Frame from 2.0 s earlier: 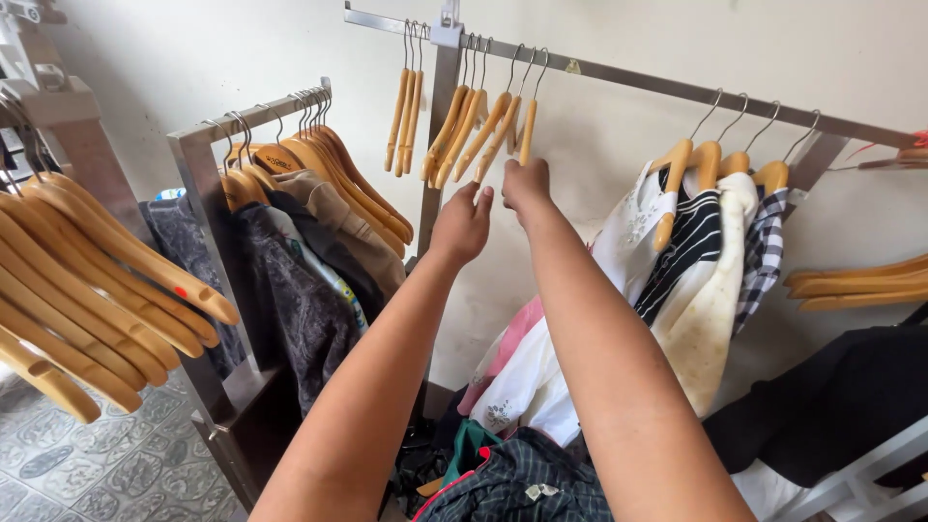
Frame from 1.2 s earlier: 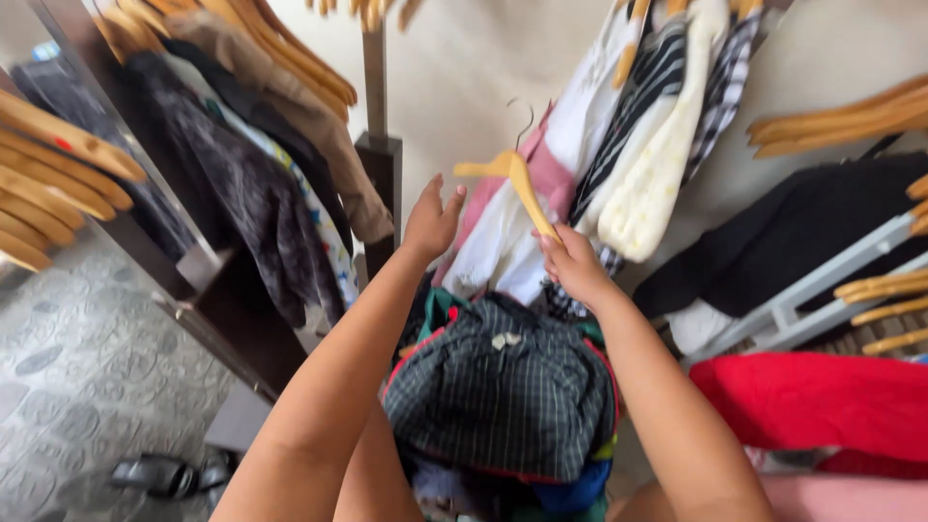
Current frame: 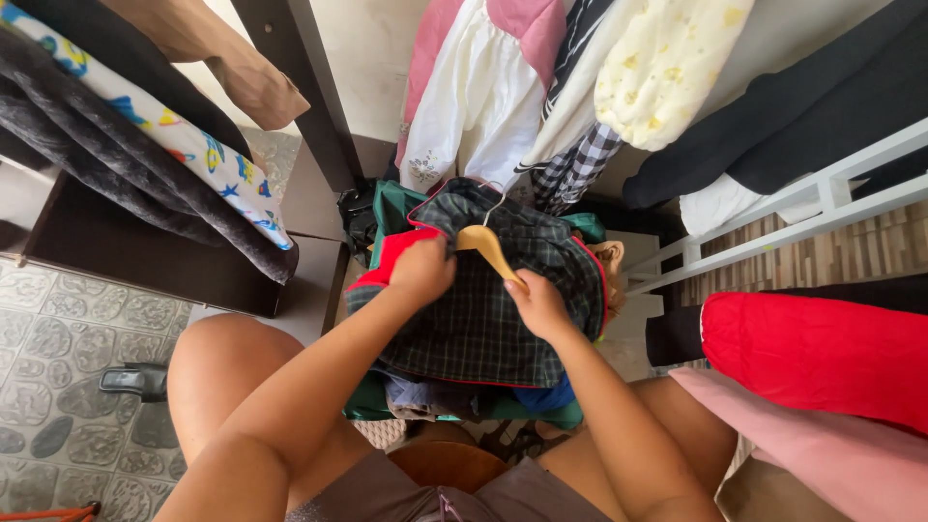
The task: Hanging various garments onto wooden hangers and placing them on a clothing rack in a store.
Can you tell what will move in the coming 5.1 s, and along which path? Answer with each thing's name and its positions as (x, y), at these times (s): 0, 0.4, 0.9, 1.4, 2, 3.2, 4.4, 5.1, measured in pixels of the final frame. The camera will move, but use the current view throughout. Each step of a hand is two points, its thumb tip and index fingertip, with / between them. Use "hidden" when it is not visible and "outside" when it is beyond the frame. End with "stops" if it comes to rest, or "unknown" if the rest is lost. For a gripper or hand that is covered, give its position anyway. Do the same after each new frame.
left hand: (452, 259)/(443, 256) (431, 253)/(414, 240) (446, 252)/(429, 245) (457, 251)/(437, 246) (471, 300)/(455, 292) (471, 304)/(464, 300) (486, 308)/(485, 296) (482, 310)/(485, 308)
right hand: (509, 284)/(509, 285) (505, 276)/(510, 287) (558, 274)/(587, 253) (521, 273)/(522, 277) (501, 334)/(511, 304) (519, 306)/(521, 295) (505, 321)/(511, 307) (498, 326)/(505, 324)

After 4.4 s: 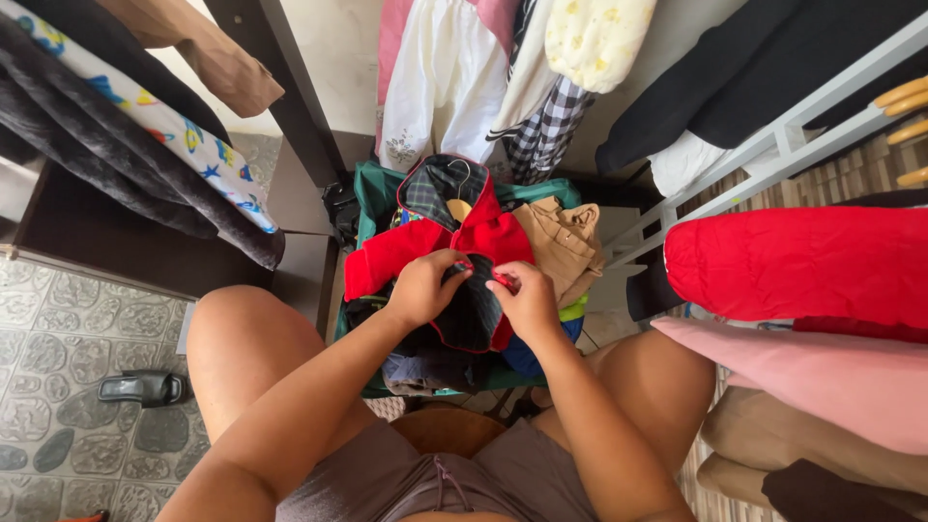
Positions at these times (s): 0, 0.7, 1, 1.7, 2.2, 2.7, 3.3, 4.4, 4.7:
red hooded jacket with plaid lining: (461, 254) (462, 251) (462, 250) (462, 251) (463, 251) (464, 251) (462, 254) (454, 271) (456, 275)
left hand: (469, 272)/(468, 261) (466, 275)/(469, 273) (465, 273)/(466, 274) (468, 281)/(473, 275) (468, 293)/(479, 289) (477, 299)/(484, 298) (475, 289)/(461, 296) (473, 297)/(458, 299) (458, 266)/(444, 267)
right hand: (489, 285)/(494, 271) (481, 287)/(487, 284) (479, 284)/(482, 282) (487, 285)/(484, 285) (485, 289)/(482, 283) (491, 280)/(490, 275) (480, 277)/(481, 276) (482, 253)/(482, 251) (491, 241)/(494, 238)

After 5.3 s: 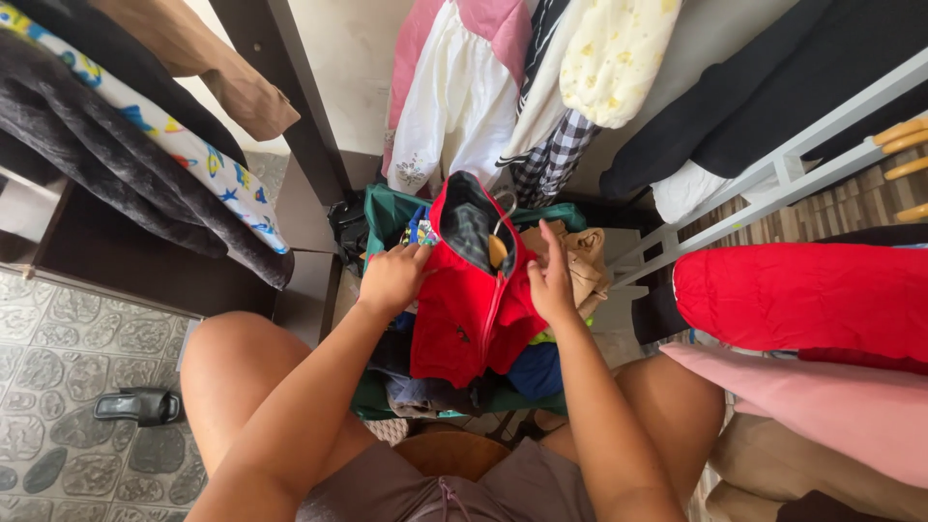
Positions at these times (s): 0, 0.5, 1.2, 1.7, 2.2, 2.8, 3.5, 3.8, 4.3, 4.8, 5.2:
wooden hanger: (496, 251) (502, 272) (494, 236) (482, 248) (468, 257) (484, 250) (498, 270) (489, 261) (489, 247) (507, 264) (509, 264)
left hand: (423, 267)/(421, 258) (415, 271)/(416, 265) (428, 258)/(410, 252) (434, 266)/(445, 240) (437, 242)/(435, 255) (448, 277)/(426, 253) (465, 292)/(450, 234) (457, 280)/(456, 238) (447, 267)/(440, 240) (447, 273)/(444, 270) (454, 274)/(443, 273)
right hand: (531, 265)/(541, 222) (560, 257)/(566, 253) (519, 277)/(520, 252) (515, 282)/(516, 264) (508, 281)/(508, 266) (517, 283)/(523, 265) (528, 239)/(523, 225) (504, 302)/(514, 263) (508, 286)/(522, 273) (515, 263)/(518, 257) (515, 262)/(517, 258)

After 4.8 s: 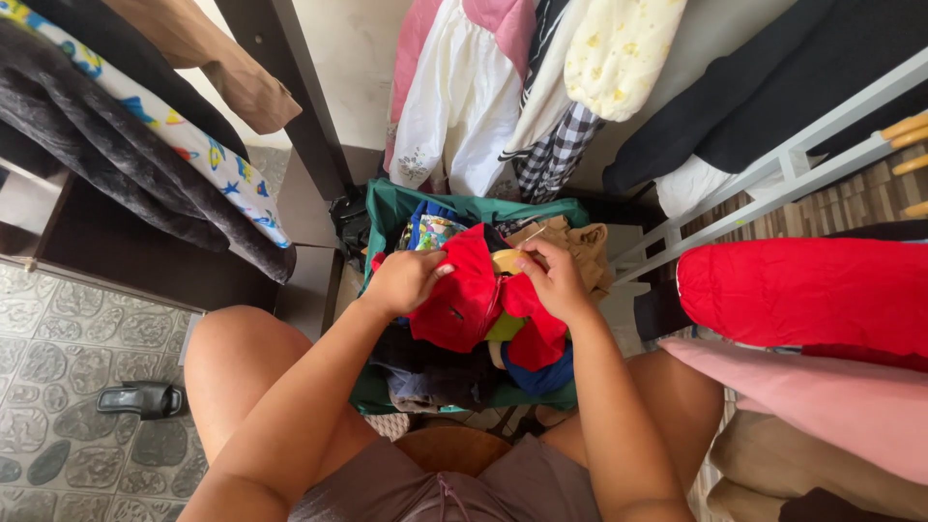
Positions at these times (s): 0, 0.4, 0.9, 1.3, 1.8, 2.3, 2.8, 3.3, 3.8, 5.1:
wooden hanger: (508, 261) (509, 260) (505, 259) (466, 227) (509, 221) (510, 220) (459, 190) (413, 161) (489, 230) (443, 217)
red hooded jacket with plaid lining: (471, 297) (469, 295) (469, 300) (464, 282) (481, 282) (479, 279) (454, 262) (428, 238) (463, 279) (451, 270)
left hand: (448, 270)/(444, 267) (454, 271)/(443, 270) (459, 284)/(452, 271) (425, 252)/(414, 244) (405, 250)/(402, 237) (414, 235)/(411, 250) (399, 231)/(381, 230) (361, 215)/(343, 215) (417, 257)/(401, 249) (448, 265)/(444, 244)
right hand: (516, 260)/(518, 254) (516, 258)/(518, 254) (508, 258)/(510, 249) (540, 280)/(565, 241) (532, 261)/(542, 247) (532, 266)/(538, 265) (562, 271)/(566, 274) (575, 266)/(585, 280) (504, 284)/(520, 286) (459, 314)/(460, 307)

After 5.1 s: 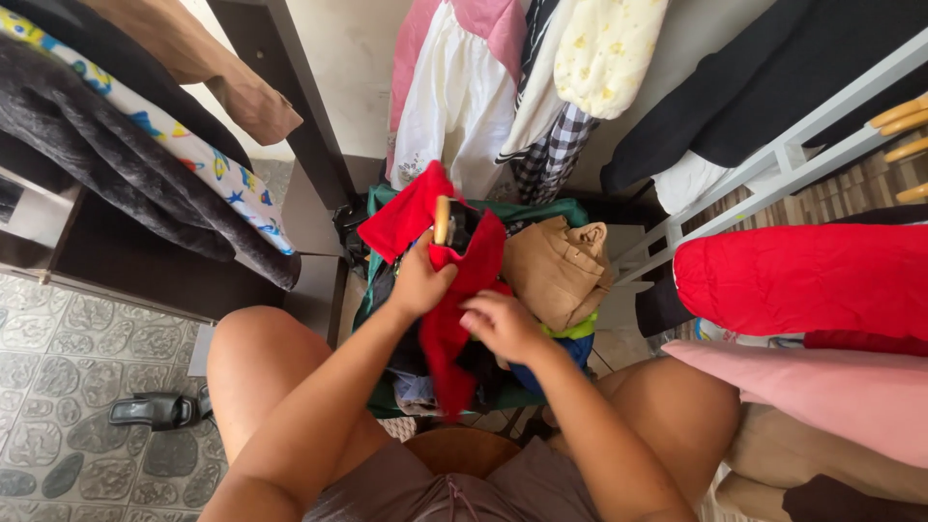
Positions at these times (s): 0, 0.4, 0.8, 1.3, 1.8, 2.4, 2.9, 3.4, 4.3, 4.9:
wooden hanger: (442, 220) (484, 281) (409, 187) (381, 174) (460, 215) (563, 205) (599, 198) (589, 213) (490, 238) (462, 212)
red hooded jacket with plaid lining: (452, 273) (469, 315) (436, 260) (417, 246) (453, 279) (513, 266) (526, 250) (523, 274) (479, 296) (475, 274)
left hand: (448, 267)/(445, 247) (449, 298)/(460, 272) (391, 219)/(372, 198) (367, 205)/(347, 189) (433, 245)/(421, 223) (396, 245)/(398, 239) (360, 206)/(351, 213) (269, 178)/(289, 213) (468, 269)/(451, 246) (463, 241)/(434, 240)
right hand: (461, 316)/(462, 308) (540, 282)/(532, 270) (541, 270)/(554, 292) (581, 254)/(596, 270) (513, 262)/(538, 227) (579, 245)/(596, 265) (609, 239)/(620, 263) (600, 253)/(614, 277) (513, 271)/(541, 248) (508, 256)/(539, 233)

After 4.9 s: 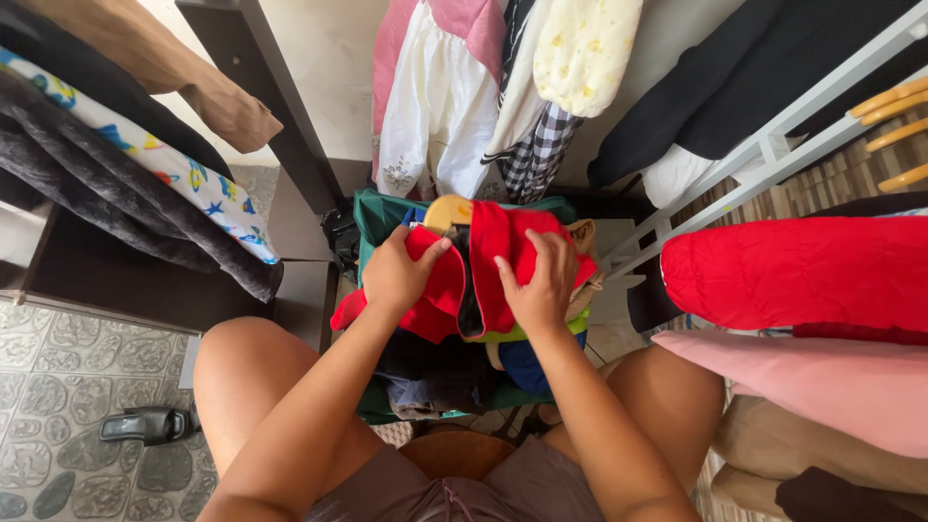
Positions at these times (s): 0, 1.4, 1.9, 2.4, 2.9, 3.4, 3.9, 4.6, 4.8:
wooden hanger: (448, 213) outside outside outside outside hidden hidden hidden hidden
red hooded jacket with plaid lining: (464, 276) outside outside outside outside (469, 14) stops
colorful cartoon-print garment: (401, 260) (401, 260) (401, 260) (401, 260) (401, 260) (401, 260) (401, 260) (439, 267) (444, 265)
left hand: (450, 243)/(421, 242) outside outside outside outside (440, 31)/(438, 25) (467, 248)/(451, 232) (448, 258)/(435, 259) (450, 249)/(441, 241)
right hand: (496, 257)/(527, 233) outside outside outside outside (517, 21)/outside (513, 247)/(517, 218) (507, 290)/(510, 263) (470, 332)/(492, 263)

